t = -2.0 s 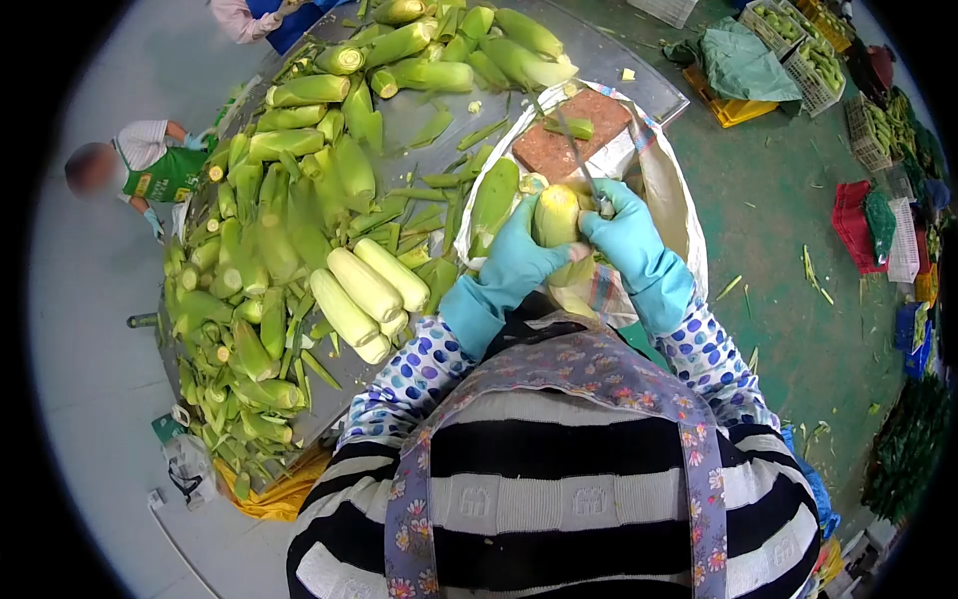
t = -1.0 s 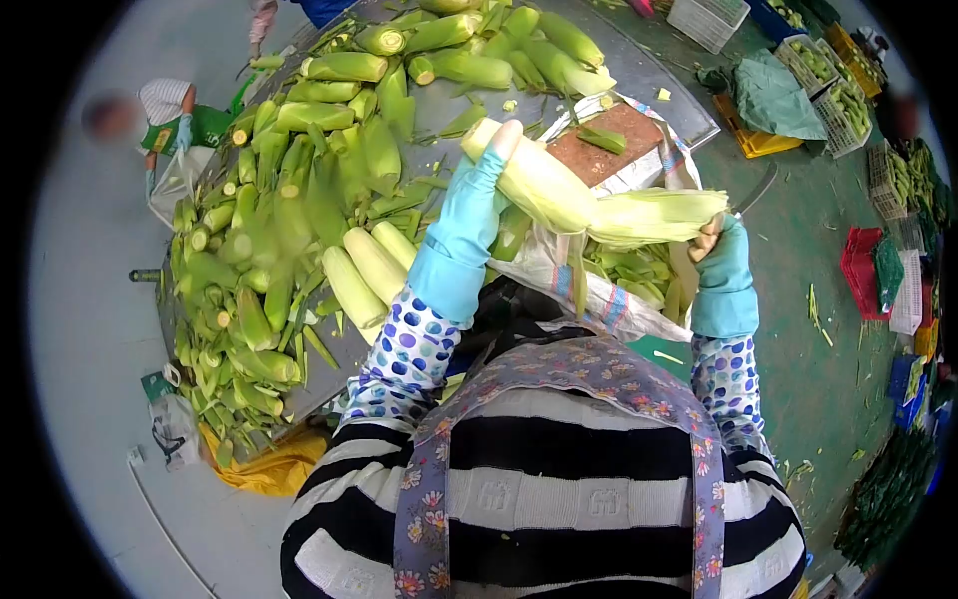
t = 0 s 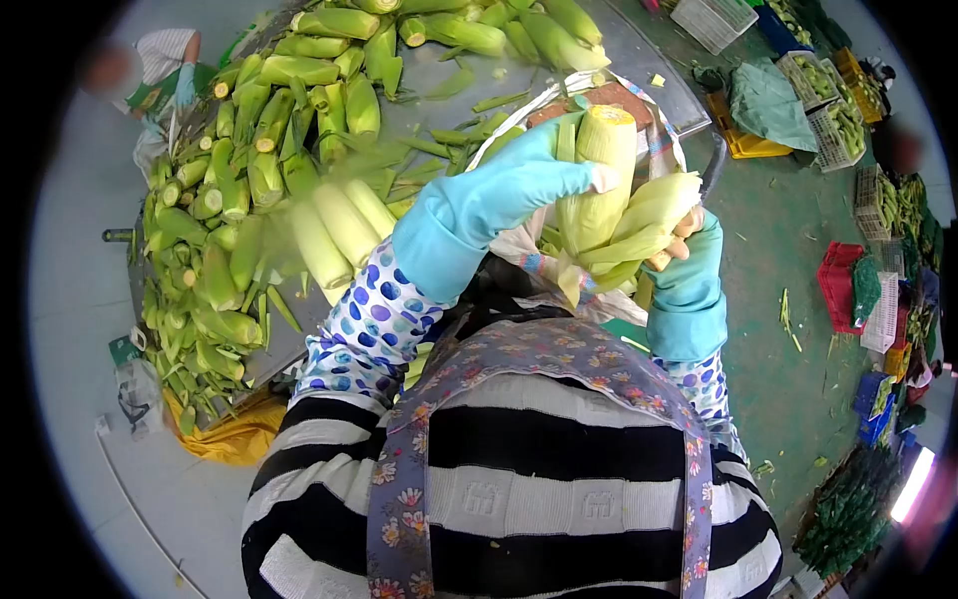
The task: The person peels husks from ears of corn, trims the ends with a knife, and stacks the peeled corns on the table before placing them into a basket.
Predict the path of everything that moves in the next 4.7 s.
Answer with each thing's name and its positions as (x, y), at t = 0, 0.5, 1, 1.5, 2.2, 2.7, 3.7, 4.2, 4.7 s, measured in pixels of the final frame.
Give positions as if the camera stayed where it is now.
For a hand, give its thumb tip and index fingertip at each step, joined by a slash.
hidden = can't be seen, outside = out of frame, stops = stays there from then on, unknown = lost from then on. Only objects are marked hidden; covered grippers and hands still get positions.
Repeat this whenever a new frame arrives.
curved knife: (716, 165) (710, 166) (745, 158) (749, 172) (790, 171) (835, 189) (679, 187) (612, 192) (599, 193)
ear of corn: (599, 174) (593, 180) (589, 143) (513, 78) (689, 158) (731, 176) (647, 208) (605, 192) (601, 199)
bunch of pale corn husk: (647, 222) (645, 222) (675, 201) (633, 188) (658, 269) hidden hidden hidden hidden
left hand: (605, 177)/(626, 144) (598, 170)/(621, 149) (571, 199)/(592, 154) (551, 85)/(561, 89) (663, 209)/(667, 168) (684, 217)/(691, 199) (680, 228)/(700, 168) (634, 234)/(639, 191) (623, 235)/(622, 197)
right hand: (677, 213)/(676, 203) (670, 221)/(658, 212) (716, 205)/(723, 208) (690, 211)/(686, 196) (750, 161)/(733, 115) (800, 187)/(774, 118) (682, 171)/(649, 167) (641, 227)/(637, 187) (630, 212)/(625, 190)

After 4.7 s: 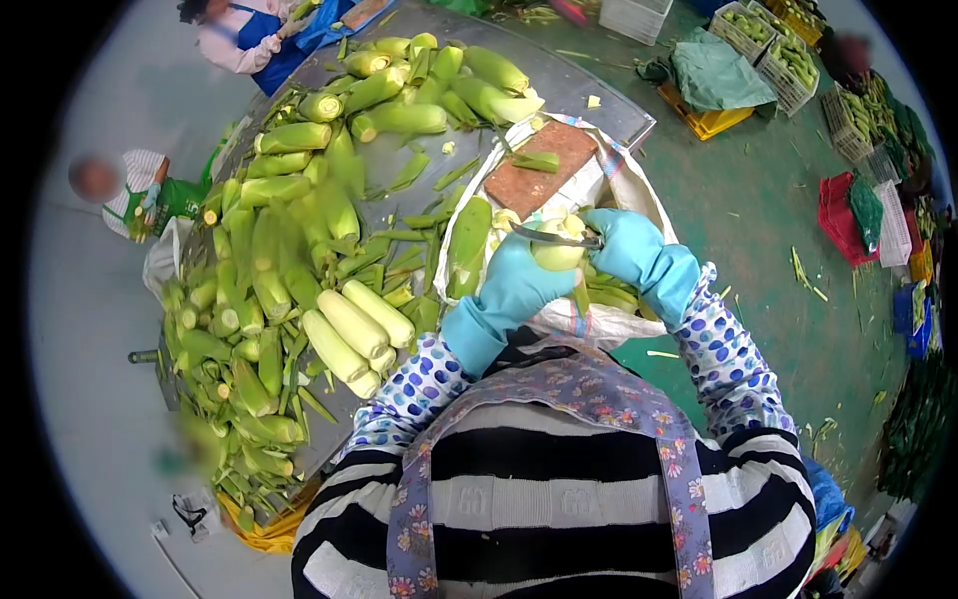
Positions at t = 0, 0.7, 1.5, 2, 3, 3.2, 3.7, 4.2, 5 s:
curved knife: (557, 238) (633, 241) (607, 233) (602, 227) (528, 251) (527, 236) (493, 231) (486, 231) (634, 219)
ear of corn: (558, 244) (396, 275) (329, 338) stops
ear of corn: hidden hidden (265, 293) (280, 293) (531, 221) (535, 222) (460, 230) (465, 290) (441, 291)
left hand: (581, 274)/(572, 239) (406, 296)/(387, 265) (275, 292)/(266, 288) (272, 276)/(261, 293) (511, 180)/(554, 178) (513, 182)/(555, 181) (449, 209)/(479, 193) (444, 242)/(496, 251) (401, 274)/(468, 276)
right hand: (590, 246)/(581, 226) (638, 264)/(639, 259) (623, 263)/(614, 249) (616, 261)/(610, 249) (571, 275)/(571, 202) (569, 266)/(571, 201) (529, 264)/(522, 205) (525, 250)/(507, 217) (635, 230)/(648, 199)

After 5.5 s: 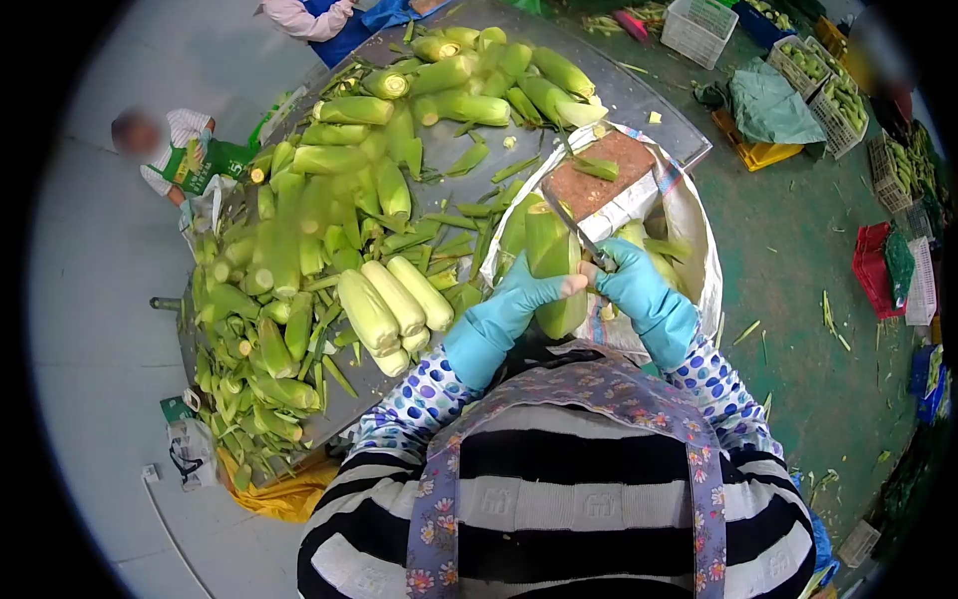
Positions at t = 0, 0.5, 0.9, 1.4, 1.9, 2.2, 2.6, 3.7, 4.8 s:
curved knife: (576, 229) (574, 205) (584, 189) (656, 184) hidden hidden hidden hidden hidden
ear of corn: (552, 267) (550, 262) (554, 259) (583, 236) (521, 216) (549, 223) (456, 210) (585, 249) (555, 254)
bunch of pale corn husk: hidden hidden hidden hidden (643, 227) (635, 241) (673, 291) hidden hidden
left hand: (578, 283)/(580, 255) (567, 285)/(568, 244) (574, 282)/(561, 236) (574, 265)/(556, 215) (478, 192)/(501, 190) (543, 217)/(532, 198) (435, 200)/(437, 197) (590, 275)/(567, 200) (570, 226)/(576, 212)
right hand: (580, 269)/(583, 264) (569, 262)/(571, 233) (579, 236)/(584, 229) (613, 235)/(601, 214) (684, 238)/(681, 231) (657, 241)/(655, 231) (708, 268)/(700, 261) (628, 234)/(617, 218) (608, 244)/(595, 225)

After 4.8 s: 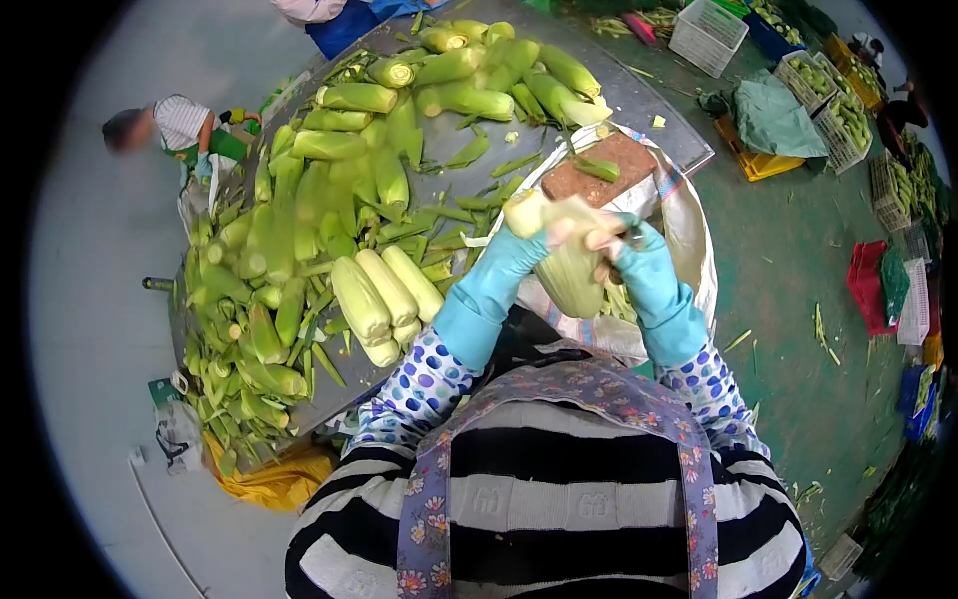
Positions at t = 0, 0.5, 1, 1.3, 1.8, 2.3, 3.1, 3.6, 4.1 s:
curved knife: hidden hidden (502, 247) (395, 321) (397, 259) (411, 220) hidden hidden hidden
ear of corn: (359, 298) (359, 298) (359, 298) (359, 298) (359, 298) (359, 298) (387, 292) (329, 313) (352, 430)
ear of corn: (554, 252) (441, 216) (363, 387) (332, 366) (332, 404) (333, 373) (384, 335) (355, 363) (398, 469)
stack of peeled corn: (385, 301) (385, 301) (385, 301) (385, 301) (385, 301) (385, 301) (358, 339) (318, 380) (366, 483)
left hand: (571, 224)/(576, 211) (392, 184)/(429, 184) (335, 354)/(380, 336) (303, 362)/(338, 333) (321, 396)/(340, 364) (316, 361)/(340, 344) (376, 336)/(382, 333) (318, 384)/(327, 355) (364, 507)/(363, 469)
right hand: (607, 244)/(595, 225) (675, 270)/(679, 261) (525, 269)/(519, 272) (390, 357)/(377, 326) (399, 297)/(404, 295) (417, 250)/(422, 244) (387, 298)/(395, 289) (383, 363)/(383, 353) (406, 436)/(398, 424)

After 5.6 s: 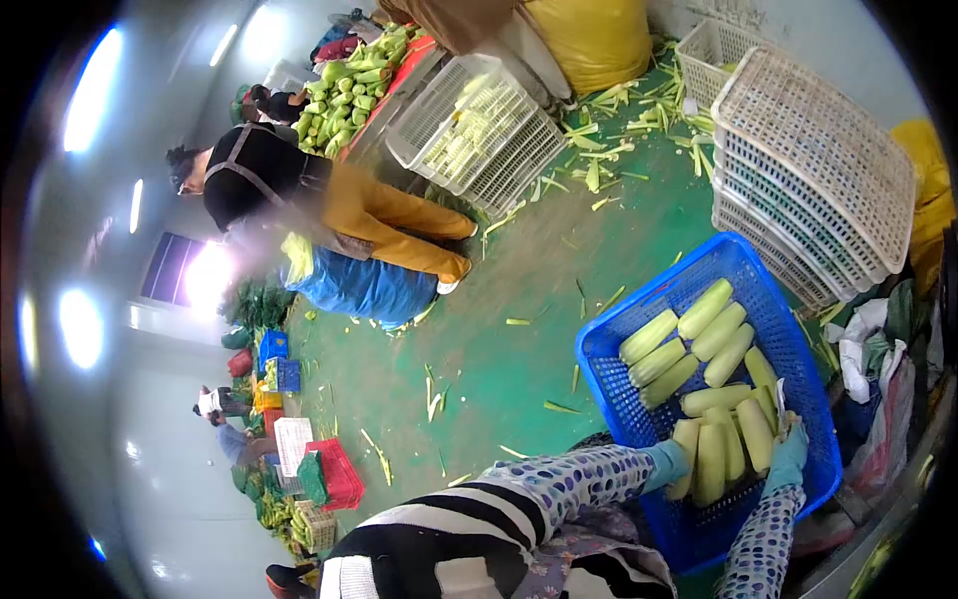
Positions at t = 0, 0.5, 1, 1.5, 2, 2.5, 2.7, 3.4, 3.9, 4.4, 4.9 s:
curved knife: (781, 404) (740, 468) outside outside outside outside outside outside hidden hidden hidden
ear of corn: (756, 434) (697, 475) hidden hidden hidden hidden hidden hidden hidden hidden hidden
ear of corn: (683, 457) (668, 483) hidden hidden hidden hidden hidden hidden hidden hidden hidden
left hand: (721, 451)/(724, 427) (702, 485)/(709, 461) (661, 530)/(668, 515) outside outside unknown
right hand: (783, 436)/(796, 419) (719, 500)/(732, 494) outside outside outside outside outside outside outside (472, 597)/(472, 596) outside

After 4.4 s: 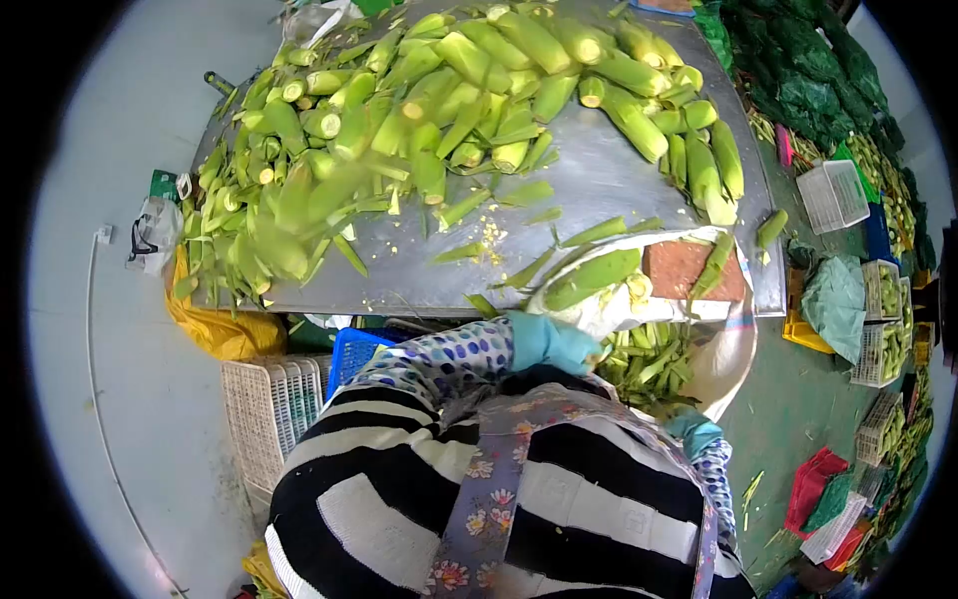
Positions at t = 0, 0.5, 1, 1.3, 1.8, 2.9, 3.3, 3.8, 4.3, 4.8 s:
curved knife: hidden hidden (621, 251) (736, 314) (666, 380) (723, 341) (696, 340) (642, 358) (668, 347) (662, 358)
ear of corn: (427, 165) (423, 147) (591, 307) (671, 348) (660, 342) (602, 347) (612, 305) (640, 325) (656, 319) (643, 317)
left hand: (592, 375)/(594, 367) (453, 174)/(424, 154) (538, 318)/(589, 252) (663, 318)/(673, 319) (677, 311)/(693, 334) (630, 314)/(641, 352) (602, 272)/(637, 309) (632, 302)/(665, 304) (639, 281)/(673, 292) (647, 290)/(674, 303)
right hand: (661, 427)/(668, 421) (661, 374)/(664, 365) (647, 277)/(597, 270) (707, 336)/(691, 311) (655, 426)/(699, 379) (700, 381)/(728, 352) (672, 386)/(706, 348) (637, 395)/(666, 347) (647, 386)/(666, 349) (644, 383)/(679, 343)

